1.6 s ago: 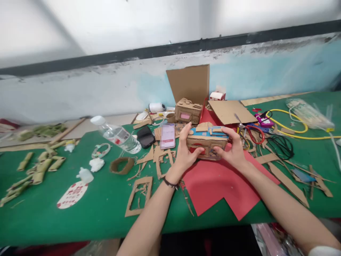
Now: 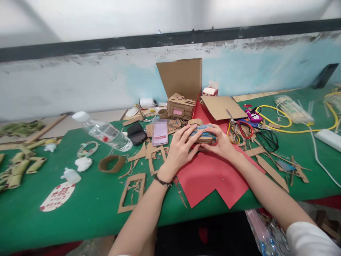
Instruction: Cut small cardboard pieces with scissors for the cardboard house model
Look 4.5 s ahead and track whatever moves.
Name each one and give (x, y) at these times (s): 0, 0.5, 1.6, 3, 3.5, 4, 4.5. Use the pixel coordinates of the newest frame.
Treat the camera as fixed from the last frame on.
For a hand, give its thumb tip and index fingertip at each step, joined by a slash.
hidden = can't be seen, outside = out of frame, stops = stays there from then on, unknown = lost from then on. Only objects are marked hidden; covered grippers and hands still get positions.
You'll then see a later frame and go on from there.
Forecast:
cardboard camera model with blue top and red screen: (203, 134) (203, 133) (205, 133) (190, 129) (192, 119) (193, 130) (199, 111)
left hand: (198, 144)/(203, 130) (199, 143)/(204, 128) (198, 143)/(204, 128) (179, 131)/(188, 130) (168, 127)/(180, 123) (180, 131)/(185, 126) (194, 123)/(167, 100)
right hand: (202, 146)/(205, 130) (202, 146)/(206, 128) (202, 145)/(204, 128) (212, 139)/(216, 114) (205, 147)/(206, 135) (214, 133)/(212, 120) (214, 119)/(229, 84)

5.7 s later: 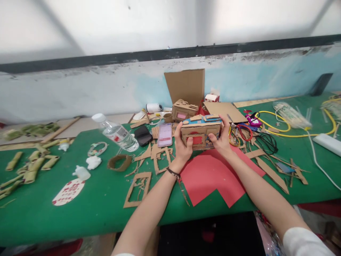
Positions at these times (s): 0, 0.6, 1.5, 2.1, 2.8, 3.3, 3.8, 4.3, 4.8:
cardboard camera model with blue top and red screen: (201, 132) (155, 117) (170, 116) (198, 130) (187, 127) hidden hidden hidden hidden
plain cardboard camera model with pink screen: (184, 110) (184, 110) (215, 86) (226, 111) (219, 119) (210, 126) (207, 127) (209, 125) (203, 130)
left hand: (191, 139)/(179, 124) (148, 125)/(130, 120) (165, 129)/(147, 118) (189, 134)/(183, 120) (184, 133)/(180, 119) (204, 151)/(186, 125) (208, 150)/(194, 129) (206, 150)/(188, 133) (193, 146)/(186, 127)
right hand: (208, 135)/(219, 114) (200, 111)/(199, 104) (225, 96)/(234, 84) (229, 117)/(243, 100) (221, 123)/(231, 103) (214, 130)/(221, 108) (217, 129)/(220, 110) (215, 141)/(227, 119) (209, 147)/(220, 121)

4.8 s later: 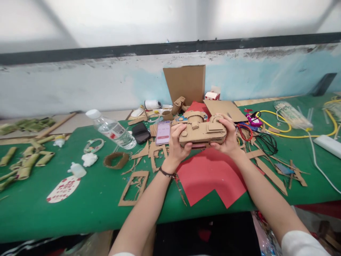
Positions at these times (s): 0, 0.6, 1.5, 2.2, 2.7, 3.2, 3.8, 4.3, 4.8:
cardboard camera model with blue top and red screen: hidden hidden (186, 117) (186, 117) (186, 117) (193, 117) (178, 114) (172, 108) (172, 110)
plain cardboard camera model with pink screen: (202, 130) (202, 131) (201, 131) (201, 128) (227, 111) (196, 141) (195, 138) (197, 135) (190, 134)
left hand: (191, 146)/(185, 126) (197, 145)/(194, 124) (186, 132)/(188, 124) (186, 138)/(191, 123) (180, 127)/(177, 114) (185, 132)/(180, 120) (174, 125)/(167, 114) (170, 125)/(162, 115) (165, 127)/(146, 117)
right hand: (208, 147)/(220, 120) (208, 145)/(215, 121) (202, 150)/(203, 143) (203, 147)/(206, 140) (232, 127)/(260, 105) (204, 149)/(209, 126) (204, 144)/(207, 125) (205, 136)/(205, 121) (195, 139)/(199, 123)

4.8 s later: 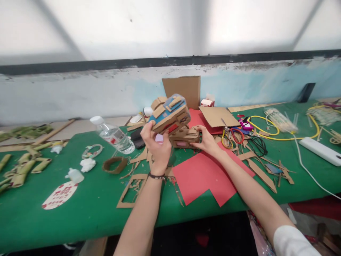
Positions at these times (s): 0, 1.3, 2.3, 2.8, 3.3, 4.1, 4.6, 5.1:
cardboard camera model with blue top and red screen: (170, 116) (189, 135) (185, 131) stops
plain cardboard camera model with pink screen: (186, 137) (183, 113) stops
flat cardboard sheet with a slit: (218, 117) (218, 117) (226, 114) (202, 83) (221, 113) (226, 130) stops
red-handled scissors: (235, 134) (235, 133) (248, 134) (250, 137) hidden hidden hidden hidden
small cardboard piece: hidden hidden hidden hidden hidden (234, 142) (202, 146) (201, 149)
left hand: (164, 132)/(147, 123) (182, 143)/(178, 133) (218, 124)/(218, 127) (201, 103)/(197, 103) (214, 123)/(210, 122) (212, 142)/(209, 136) (199, 143)/(198, 144) (200, 147)/(200, 148)
right hand: (192, 143)/(195, 128) (236, 130)/(239, 128) (256, 131)/(251, 132) (263, 137)/(257, 137) (235, 127)/(232, 123) (236, 145)/(235, 144) (202, 146)/(202, 147) (203, 150)/(202, 150)

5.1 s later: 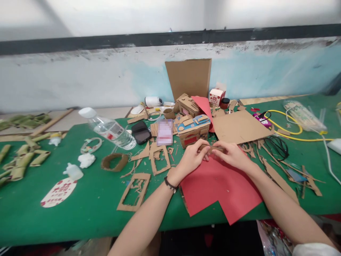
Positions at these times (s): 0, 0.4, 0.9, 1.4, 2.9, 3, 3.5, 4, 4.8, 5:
left hand: (210, 147)/(210, 148) (210, 149)/(212, 151) (208, 146)/(209, 146) (210, 149)/(211, 152) (206, 140)/(202, 140) (204, 139)/(200, 137) (209, 145)/(213, 140) (212, 148)/(215, 138) (212, 153)/(210, 144) (211, 151)/(210, 145)
right hand: (213, 151)/(211, 151) (213, 151)/(210, 152) (212, 150)/(212, 149) (212, 152)/(212, 154) (211, 155)/(206, 150) (212, 154)/(206, 152) (212, 153)/(209, 153) (215, 143)/(214, 145) (212, 148)/(209, 143) (213, 146)/(211, 141)

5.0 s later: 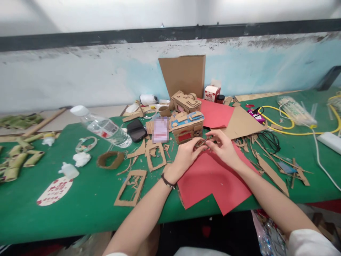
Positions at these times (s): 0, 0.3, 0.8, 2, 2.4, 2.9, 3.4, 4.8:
small cardboard piece: (204, 143) (205, 141) (202, 141) (205, 141) (206, 139) (206, 139) (208, 136) (206, 147)
left hand: (205, 147)/(204, 141) (206, 146)/(205, 138) (204, 141)/(203, 142) (204, 143)/(205, 137) (205, 144)/(206, 136) (202, 142)/(204, 132) (203, 142)/(204, 133) (204, 143)/(203, 145)
right hand: (206, 142)/(205, 136) (208, 139)/(209, 137) (208, 142)/(203, 135) (207, 144)/(205, 136) (209, 141)/(208, 136) (208, 141)/(210, 139) (213, 135)/(215, 134) (208, 147)/(214, 154)

